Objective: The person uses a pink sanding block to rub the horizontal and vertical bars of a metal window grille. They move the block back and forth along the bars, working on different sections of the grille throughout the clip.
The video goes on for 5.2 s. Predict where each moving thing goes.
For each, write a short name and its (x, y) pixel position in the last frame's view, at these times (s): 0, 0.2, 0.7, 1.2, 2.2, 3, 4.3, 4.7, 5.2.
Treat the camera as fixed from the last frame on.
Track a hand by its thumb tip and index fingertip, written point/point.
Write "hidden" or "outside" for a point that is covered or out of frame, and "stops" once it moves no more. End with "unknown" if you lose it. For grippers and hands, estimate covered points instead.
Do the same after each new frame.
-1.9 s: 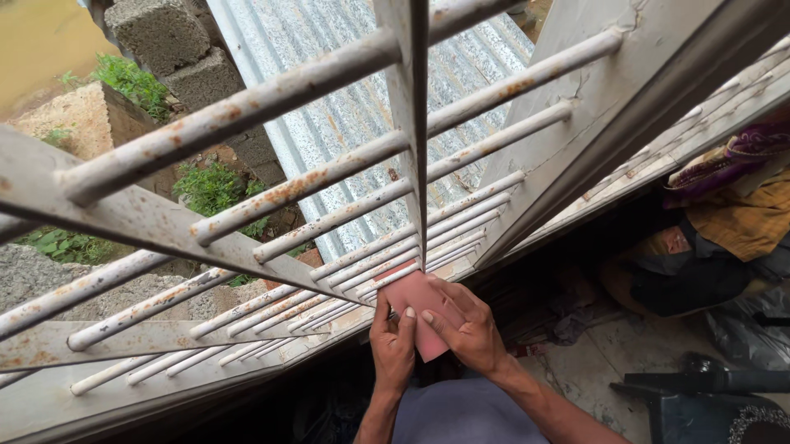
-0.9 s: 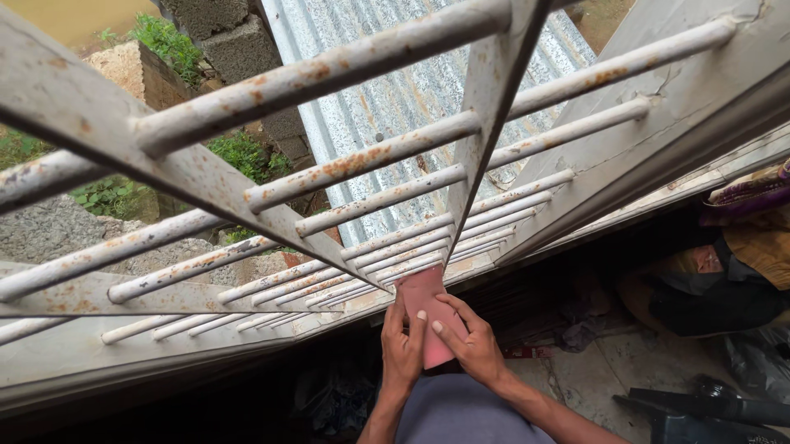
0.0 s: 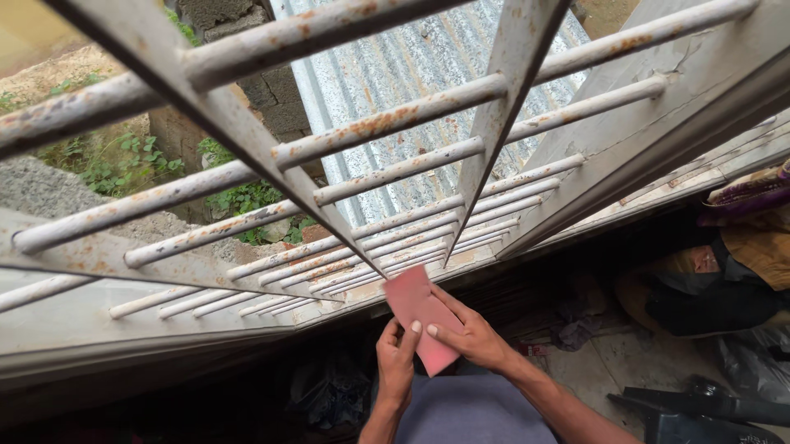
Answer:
pink sanding block: (423, 319) (431, 315) (456, 296) (474, 312) (392, 318) (369, 316) (354, 315) (362, 321) (374, 328)
left hand: (415, 324)/(419, 313) (427, 324)/(409, 303) (450, 284)/(438, 272) (473, 305)/(468, 298) (382, 308)/(371, 285) (360, 311)/(342, 281) (342, 316)/(351, 302) (354, 322)/(363, 314) (369, 328)/(378, 325)
right hand: (432, 329)/(432, 285) (443, 324)/(440, 283) (467, 289)/(468, 270) (489, 319)/(490, 298) (403, 318)/(411, 289) (377, 311)/(387, 280) (353, 318)/(365, 276) (365, 328)/(375, 282) (379, 335)/(391, 296)

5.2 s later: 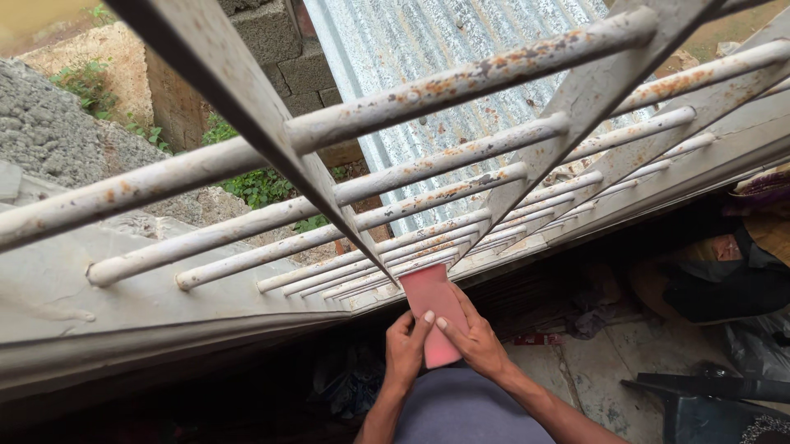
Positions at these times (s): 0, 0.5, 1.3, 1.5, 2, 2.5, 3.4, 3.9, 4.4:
pink sanding block: (434, 314) (420, 302) (431, 301) (416, 306) (436, 296) (423, 300) (447, 297) (446, 309) (432, 300)
left hand: (430, 314)/(436, 311) (409, 300)/(415, 291) (425, 299)/(427, 295) (406, 301)/(407, 290) (434, 297)/(434, 283) (419, 302)/(411, 282) (445, 293)/(442, 282) (447, 309)/(445, 294) (428, 299)/(427, 284)
right hand: (442, 321)/(449, 282) (423, 302)/(432, 267) (434, 304)/(444, 274) (417, 307)/(423, 274) (442, 303)/(451, 273) (427, 306)/(425, 286) (451, 297)/(447, 280) (454, 313)/(452, 293) (437, 303)/(436, 281)

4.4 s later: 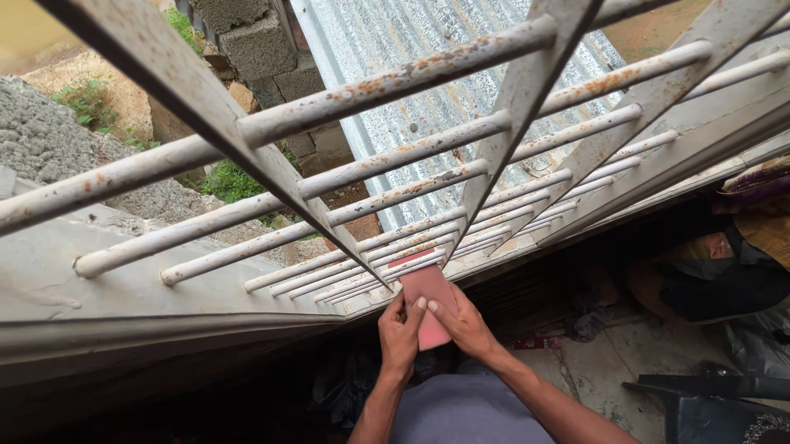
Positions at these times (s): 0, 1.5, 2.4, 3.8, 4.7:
pink sanding block: (427, 300) (410, 305) (440, 307) (369, 336) (393, 331)
left hand: (423, 299)/(421, 284) (403, 316)/(403, 307) (437, 314)/(423, 298) (358, 337)/(363, 325) (391, 334)/(387, 315)
right hand: (432, 302)/(430, 282) (405, 299)/(408, 276) (444, 295)/(433, 283) (369, 324)/(364, 308) (399, 320)/(390, 306)

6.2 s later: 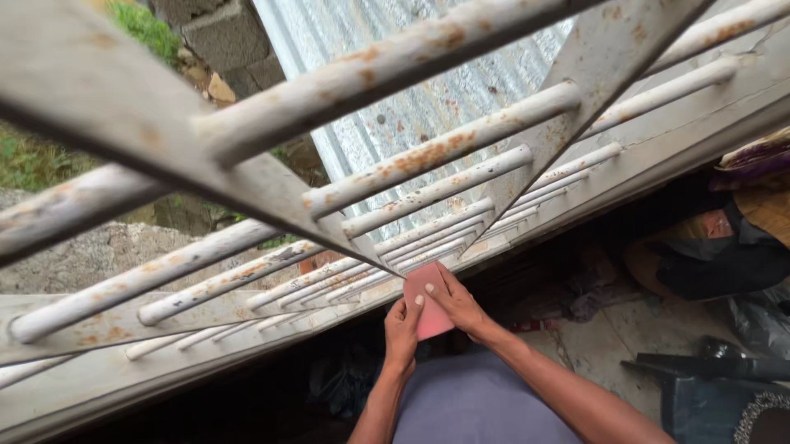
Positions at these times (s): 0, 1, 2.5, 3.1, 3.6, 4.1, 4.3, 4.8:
pink sanding block: (427, 300) (460, 291) (505, 302) (517, 271) (517, 267) (523, 271) (519, 275) (511, 281)
left hand: (419, 295)/(424, 290) (463, 286)/(454, 268) (515, 318)/(491, 281) (519, 268)/(513, 247) (521, 252)/(517, 257) (523, 261)/(523, 246) (515, 266)/(515, 250) (506, 271)/(510, 268)
right hand: (428, 283)/(435, 260) (469, 271)/(451, 260) (516, 297)/(496, 279) (528, 259)/(510, 255) (529, 257)/(513, 253) (535, 262)/(519, 251) (526, 268)/(519, 252) (523, 267)/(517, 243)

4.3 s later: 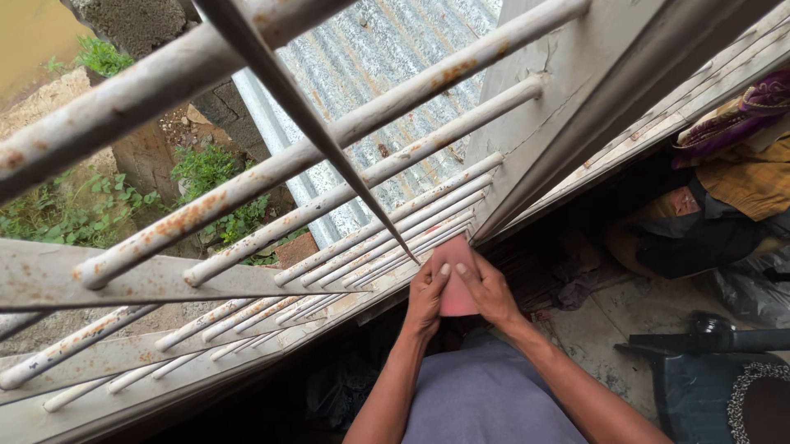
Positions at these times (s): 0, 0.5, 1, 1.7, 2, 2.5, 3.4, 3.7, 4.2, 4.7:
pink sanding block: (456, 274) (449, 280) (436, 288) (444, 281) (448, 278) (435, 265) (445, 263) (428, 263) (419, 312) (372, 286)
left hand: (449, 265)/(452, 249) (443, 271)/(450, 267) (429, 285)/(428, 268) (437, 274)/(445, 270) (445, 286)/(440, 277) (425, 295)/(429, 276) (440, 324)/(438, 285) (421, 310)/(418, 275) (384, 338)/(392, 318) (368, 352)/(378, 333)
right hand: (459, 266)/(456, 251) (455, 266)/(454, 243) (438, 280)/(442, 251) (443, 268)/(445, 244) (453, 268)/(462, 240) (410, 295)/(436, 245) (441, 295)/(446, 250) (417, 276)/(419, 247) (422, 340)/(422, 290) (354, 296)/(365, 280)

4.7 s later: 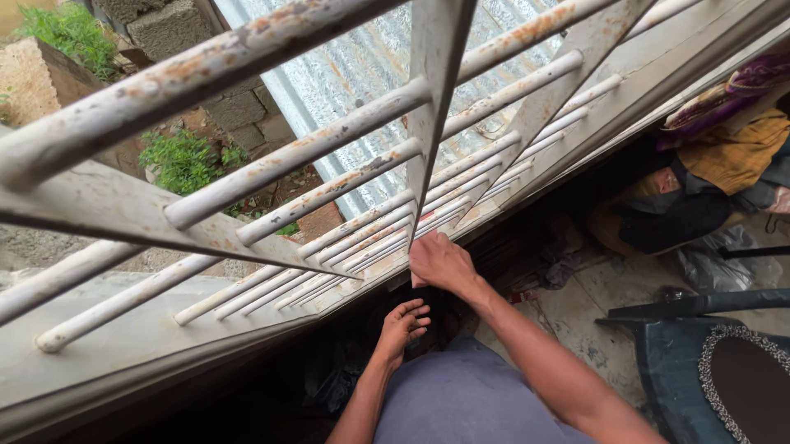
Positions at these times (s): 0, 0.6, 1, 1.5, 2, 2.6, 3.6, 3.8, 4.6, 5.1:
pink sanding block: (428, 250) (424, 254) (434, 254) (436, 305) (389, 278) (396, 276) (350, 310) (355, 324) (353, 327) (355, 321)
left hand: (415, 320)/(421, 303) (413, 322)/(418, 303) (410, 324)/(416, 307) (405, 328)/(411, 307) (377, 310)/(395, 308) (398, 319)/(405, 308) (352, 352)/(362, 326) (370, 367)/(380, 346) (373, 366)/(384, 356) (355, 360)/(364, 341)
right hand: (412, 260)/(419, 246) (412, 266)/(418, 246) (420, 261)/(432, 239) (444, 328)/(430, 281) (377, 297)/(387, 263) (389, 299)/(396, 260) (350, 336)/(345, 292) (363, 353)/(350, 309) (366, 356)/(345, 318) (365, 350)/(348, 311)

